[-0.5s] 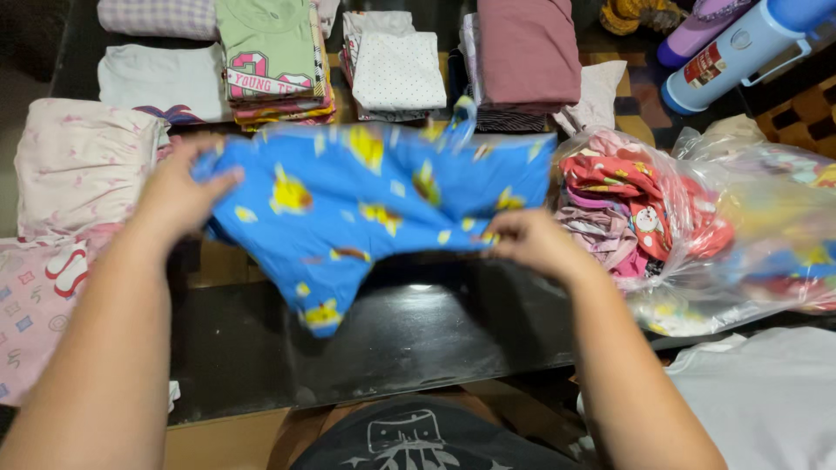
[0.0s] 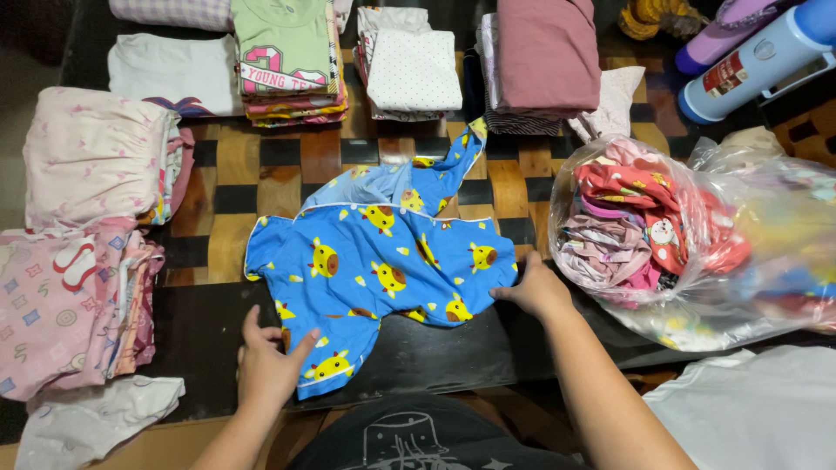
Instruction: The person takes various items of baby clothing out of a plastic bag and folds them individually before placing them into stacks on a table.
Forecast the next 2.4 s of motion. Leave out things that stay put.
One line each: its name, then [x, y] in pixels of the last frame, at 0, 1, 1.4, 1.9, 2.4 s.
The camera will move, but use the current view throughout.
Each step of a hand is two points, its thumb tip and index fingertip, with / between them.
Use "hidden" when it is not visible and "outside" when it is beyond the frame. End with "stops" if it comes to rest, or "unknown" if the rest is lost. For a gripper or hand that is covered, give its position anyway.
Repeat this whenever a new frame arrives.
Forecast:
blue giraffe-print baby shirt: [381, 268] [379, 236] [378, 254] [379, 254] [385, 259]
left hand: [312, 336]/[251, 305] [245, 300]/[250, 283] [268, 329]/[257, 281] [279, 284]/[274, 274] [301, 249]/[288, 215]
right hand: [495, 291]/[522, 260] [499, 272]/[516, 221] [495, 304]/[494, 261] [504, 286]/[498, 279] [522, 244]/[526, 234]

